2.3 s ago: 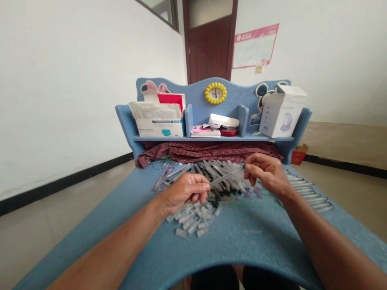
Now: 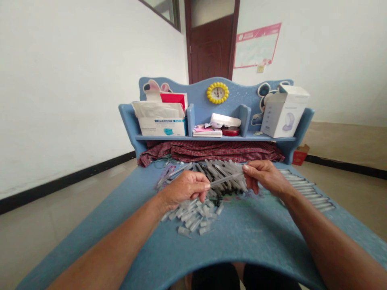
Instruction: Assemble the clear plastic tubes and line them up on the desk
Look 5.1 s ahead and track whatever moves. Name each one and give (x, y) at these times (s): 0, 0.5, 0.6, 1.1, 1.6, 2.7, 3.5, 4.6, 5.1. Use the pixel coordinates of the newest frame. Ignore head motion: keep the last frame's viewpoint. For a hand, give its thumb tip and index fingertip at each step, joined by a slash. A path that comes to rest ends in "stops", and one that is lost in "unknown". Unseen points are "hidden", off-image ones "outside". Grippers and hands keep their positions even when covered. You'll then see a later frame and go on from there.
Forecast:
clear plastic pen tube: (226, 179) (226, 179) (225, 179) (226, 178) (226, 179) (213, 185) (210, 192) (208, 188) (206, 192)
left hand: (211, 186)/(209, 191) (212, 187)/(209, 192) (212, 187)/(209, 192) (213, 188)/(210, 192) (212, 189)/(210, 193) (208, 172)/(208, 185) (206, 172)/(205, 185) (203, 173)/(207, 173) (204, 175)/(208, 179)
right hand: (243, 167)/(248, 181) (242, 169)/(245, 180) (242, 170)/(247, 182) (243, 168)/(247, 183) (242, 166)/(249, 185) (229, 186)/(232, 193) (218, 201)/(218, 204) (220, 196)/(219, 200) (218, 200)/(218, 205)

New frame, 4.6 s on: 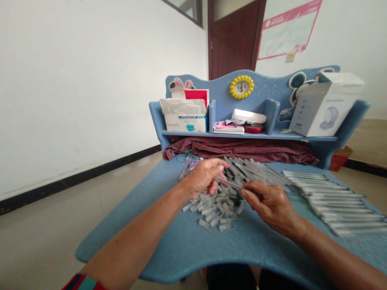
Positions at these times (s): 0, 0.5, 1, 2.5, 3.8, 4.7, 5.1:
clear plastic pen tube: (229, 184) (228, 187) (234, 181) (231, 184) (231, 182) (232, 180) (228, 173)
thin pen refill: hidden hidden hidden hidden (259, 178) (255, 180) (241, 184)
left hand: (225, 167)/(229, 168) (225, 170)/(229, 174) (234, 171)/(234, 172) (232, 178)/(230, 182) (229, 181)/(228, 184) (233, 180)/(233, 181) (223, 165)/(221, 167)
right hand: (242, 193)/(241, 197) (240, 197)/(240, 201) (240, 187)/(236, 185) (264, 194)/(265, 196) (266, 180)/(265, 188) (265, 178)/(267, 181) (247, 183)/(247, 186)

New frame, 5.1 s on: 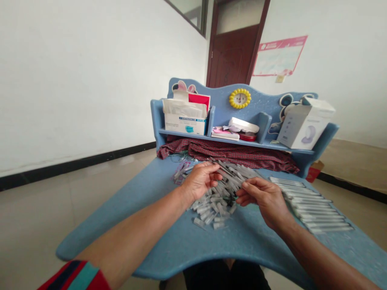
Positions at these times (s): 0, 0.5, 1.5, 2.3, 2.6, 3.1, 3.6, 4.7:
clear plastic pen tube: (226, 174) (215, 168) (207, 161) (210, 163) (219, 173) (226, 176) (223, 172) (219, 173)
left hand: (221, 167)/(219, 168) (207, 158)/(203, 159) (199, 153)/(196, 154) (202, 155)/(199, 156) (212, 163)/(209, 164) (217, 164)/(218, 168) (212, 162)/(213, 164) (211, 163)/(211, 165)
right hand: (243, 183)/(242, 187) (251, 189)/(252, 200) (255, 189)/(256, 202) (254, 188)/(256, 201) (246, 191)/(247, 201) (232, 183)/(239, 194) (236, 181)/(240, 195) (238, 195)/(236, 196)

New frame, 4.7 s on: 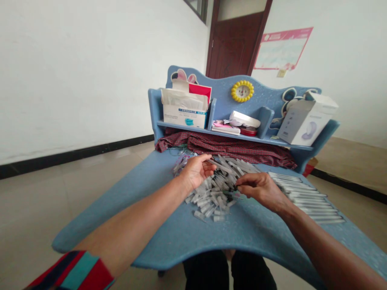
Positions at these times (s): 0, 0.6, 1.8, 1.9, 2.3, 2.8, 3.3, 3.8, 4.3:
clear plastic pen tube: (220, 167) (224, 168) (226, 170) (226, 170) (226, 173) (228, 175) (229, 172) (229, 174) (232, 174)
left hand: (211, 157)/(212, 159) (213, 157)/(214, 160) (216, 159)/(216, 160) (216, 159)/(216, 160) (216, 161)/(216, 162) (218, 162)/(218, 163) (218, 159)/(217, 161) (219, 160)/(218, 162) (223, 160)/(223, 161)
right hand: (239, 189)/(237, 190) (241, 182)/(242, 178) (238, 181)/(240, 178) (238, 181)/(239, 178) (236, 183)/(237, 183) (239, 183)/(236, 192) (240, 181)/(237, 192) (239, 183)/(238, 189) (241, 181)/(240, 191)

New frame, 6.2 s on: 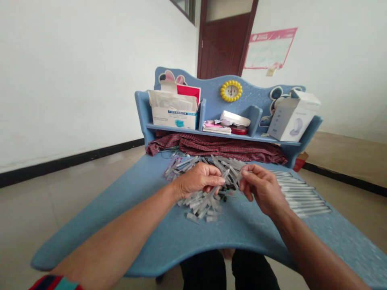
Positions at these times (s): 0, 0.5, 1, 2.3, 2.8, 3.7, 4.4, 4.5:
clear plastic pen tube: (219, 183) (226, 186) (226, 187) (229, 182) (239, 181) (303, 193) hidden hidden
clear pen cap: (241, 175) (242, 172) (236, 177) (239, 173) (238, 167) hidden hidden hidden
left hand: (227, 182)/(221, 187) (232, 189)/(225, 195) (233, 188)/(228, 194) (235, 184)/(232, 191) (240, 181)/(244, 179) (230, 179)/(230, 181) (224, 175)/(223, 180) (224, 175)/(223, 181)
right hand: (242, 173)/(241, 175) (248, 168)/(246, 173) (241, 174)/(238, 176) (240, 179)/(240, 185) (234, 192)/(236, 202) (320, 196)/(315, 196) (245, 197)/(248, 198) (239, 192)/(243, 192)

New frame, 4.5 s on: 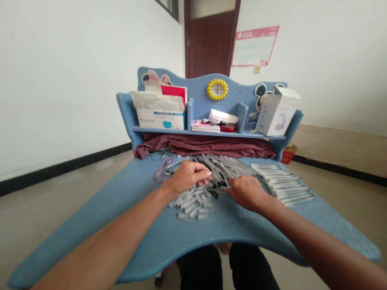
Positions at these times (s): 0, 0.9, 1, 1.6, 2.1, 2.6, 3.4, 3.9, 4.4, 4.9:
clear plastic pen tube: hidden (212, 170) (209, 170) (191, 158) (184, 155) (184, 155) (188, 159) (191, 161) (194, 162) (195, 162)
thin green pen refill: (221, 190) (219, 190) (216, 189) (222, 191) (226, 192) (220, 193) (218, 194) (216, 193) (207, 179) hidden
left hand: (213, 174)/(212, 180) (215, 170)/(216, 173) (212, 168)/(211, 171) (193, 154)/(192, 158) (182, 152)/(182, 154) (185, 152)/(184, 155) (189, 154)/(187, 158) (192, 157)/(191, 161) (193, 157)/(195, 162) (195, 159)/(196, 162)
right hand: (229, 189)/(233, 189) (230, 192)/(233, 199) (222, 190)/(226, 197) (213, 185)/(215, 189) (235, 199)/(236, 210) (231, 199)/(231, 209) (230, 198)/(232, 209) (228, 193)/(227, 201) (210, 180)/(217, 188) (218, 198)/(217, 199)

